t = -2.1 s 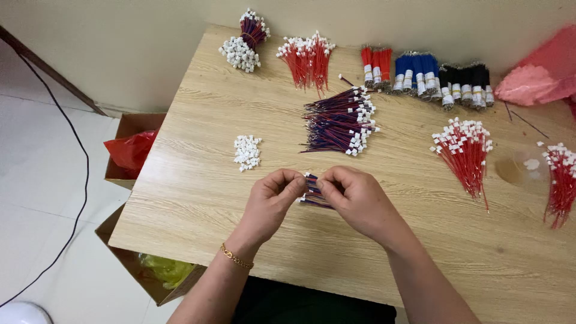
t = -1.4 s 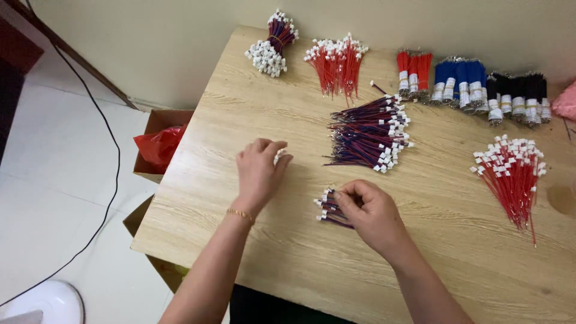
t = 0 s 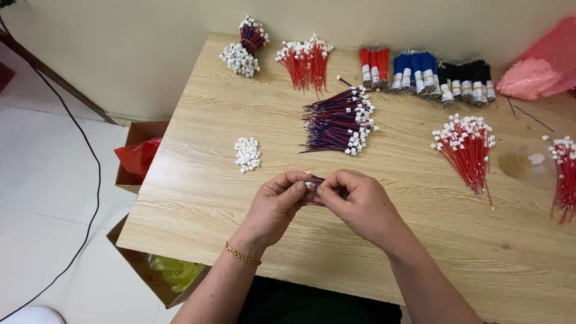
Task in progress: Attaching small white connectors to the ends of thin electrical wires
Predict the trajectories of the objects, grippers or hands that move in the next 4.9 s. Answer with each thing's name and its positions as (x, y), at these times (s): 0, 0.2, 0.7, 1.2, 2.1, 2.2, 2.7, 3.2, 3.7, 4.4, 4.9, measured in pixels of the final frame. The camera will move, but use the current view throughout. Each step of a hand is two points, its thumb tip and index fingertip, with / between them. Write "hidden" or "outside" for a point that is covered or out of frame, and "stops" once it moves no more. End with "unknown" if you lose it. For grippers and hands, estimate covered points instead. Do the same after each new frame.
red and blue wire pair: (316, 185) (317, 186) (317, 186) (315, 187) (310, 188) (311, 186) (318, 183) (321, 184) (332, 179) (332, 179) hidden
red and blue wire pair: hidden hidden hidden hidden hidden hidden hidden hidden hidden (357, 119) (339, 139)
left hand: (304, 183)/(310, 177) (304, 182)/(310, 176) (306, 184)/(311, 177) (312, 185)/(316, 179) (301, 177)/(307, 173) (302, 177)/(308, 173) (305, 178)/(310, 173) (315, 180)/(317, 175) (313, 180)/(316, 177) (303, 174)/(305, 169) (337, 150)/(334, 125)
right hand: (320, 193)/(322, 197) (321, 193)/(324, 199) (321, 193)/(324, 200) (318, 189)/(321, 194) (317, 185)/(318, 184) (314, 185)/(319, 184) (325, 181)/(328, 186) (326, 180)/(331, 184) (353, 160)/(354, 156) (369, 118)/(371, 116) (348, 140)/(349, 136)

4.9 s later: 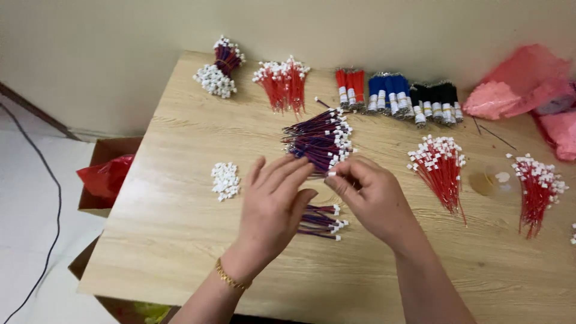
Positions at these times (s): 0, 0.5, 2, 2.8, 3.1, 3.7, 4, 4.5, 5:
red and blue wire pair: (319, 176) (312, 204) (287, 217) (284, 209) (278, 213) (283, 196) (286, 198) (294, 219) (299, 220)
left hand: (318, 189)/(314, 165) (282, 212)/(286, 212) (281, 215)/(283, 215) (274, 213)/(275, 213) (270, 211)/(270, 208) (233, 176)/(232, 176) (258, 185)/(259, 180) (282, 216)/(284, 205) (288, 221)/(291, 211)
right hand: (328, 177)/(329, 172) (344, 202)/(344, 201) (296, 223)/(295, 226) (291, 213)/(288, 201) (284, 214)/(283, 211) (288, 203)/(287, 203) (290, 203)/(290, 204) (298, 229)/(302, 229) (304, 230)/(307, 232)

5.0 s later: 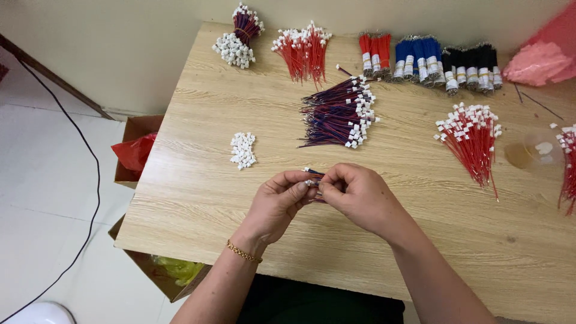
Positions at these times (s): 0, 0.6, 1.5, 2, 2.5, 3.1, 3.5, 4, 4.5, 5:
red and blue wire pair: hidden hidden hidden hidden hidden hidden (353, 114) (342, 131) (328, 174) (320, 180)
left hand: (305, 184)/(309, 175) (310, 184)/(313, 174) (302, 181)/(307, 174) (308, 185)/(312, 177) (310, 181)/(312, 176) (294, 174)/(298, 167) (296, 175)/(299, 170) (333, 148)/(326, 117) (314, 178)/(318, 178) (305, 178)/(316, 169)
right hand: (321, 191)/(324, 193) (320, 190)/(322, 191) (315, 189)/(317, 190) (322, 186)/(327, 190) (318, 180)/(320, 178) (347, 121)/(351, 118) (372, 115)/(369, 108) (358, 134)/(352, 120) (353, 174)/(344, 157) (343, 181)/(332, 163)

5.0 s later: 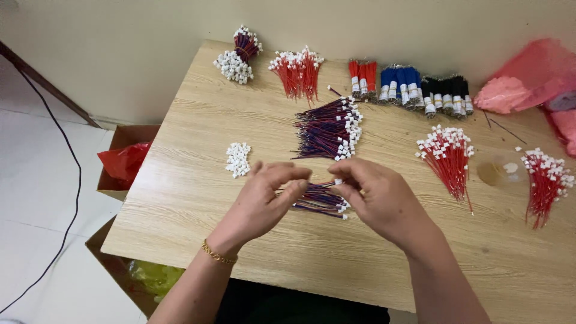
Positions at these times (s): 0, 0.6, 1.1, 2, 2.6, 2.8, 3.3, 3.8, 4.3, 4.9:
red and blue wire pair: (317, 184) (320, 185) (305, 187) (302, 186) (302, 184) (301, 185) (295, 186) (282, 193) (286, 181) (289, 177)
left hand: (303, 182)/(312, 175) (288, 192)/(292, 192) (295, 193)/(298, 194) (299, 184)/(299, 182) (297, 184)/(298, 181) (296, 182)/(298, 182) (286, 183)/(288, 182) (273, 188)/(277, 186) (246, 170)/(247, 170) (266, 169)/(266, 165)
right hand: (337, 186)/(328, 169) (350, 184)/(342, 167) (313, 188)/(313, 183) (306, 190)/(307, 191) (304, 187)/(304, 190) (306, 190)/(306, 190) (299, 187)/(299, 177) (286, 199)/(285, 197) (289, 185)/(288, 186) (292, 181)/(291, 180)

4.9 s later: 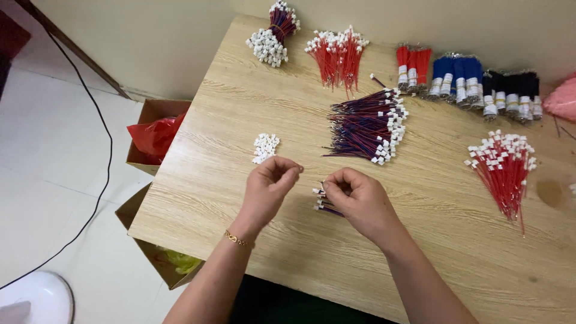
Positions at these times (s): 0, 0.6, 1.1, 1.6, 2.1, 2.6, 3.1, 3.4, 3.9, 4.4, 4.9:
red and blue wire pair: (323, 184) (335, 194) (339, 197) (335, 196) (338, 196) (334, 195) (325, 200) (324, 200) (335, 193) (336, 189) hidden
left hand: (298, 172)/(298, 167) (321, 185)/(327, 180) (325, 190)/(330, 186) (324, 189)/(329, 185) (327, 191)/(332, 186) (328, 193)/(333, 190) (321, 182)/(325, 180) (317, 182)/(324, 180) (322, 183)/(327, 182) (327, 184)/(332, 182) (325, 187)/(324, 180)
right hand: (327, 189)/(325, 187) (339, 200)/(341, 203) (343, 204)/(344, 209) (341, 202)/(343, 208) (344, 201)/(345, 205) (340, 199)/(340, 203) (334, 205)/(332, 200) (332, 204)/(333, 203) (340, 195)/(344, 199) (341, 190)/(344, 195) (376, 167)/(384, 158)

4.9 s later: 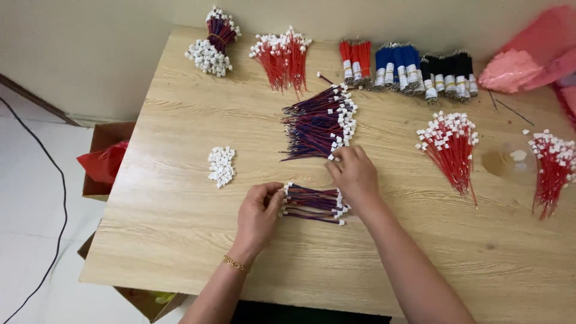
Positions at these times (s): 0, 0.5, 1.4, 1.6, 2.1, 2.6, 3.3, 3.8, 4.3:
red and blue wire pair: (311, 157) (321, 141) (306, 191) (293, 202) (284, 199) (284, 200) (276, 204) (268, 204) (278, 207)
left hand: (281, 194)/(280, 186) (270, 181)/(271, 169) (271, 202)/(274, 202) (277, 208)/(281, 206) (274, 203)/(277, 193) (278, 199)/(280, 197) (242, 208)/(230, 194) (218, 190)/(212, 188) (264, 206)/(266, 196)
right hand: (329, 166)/(335, 156) (342, 142)/(342, 138) (342, 181)/(342, 172) (312, 199)/(307, 188) (295, 208)/(292, 209) (290, 203)/(288, 207) (278, 209)/(278, 207) (273, 213)/(274, 211) (279, 216)/(283, 215)

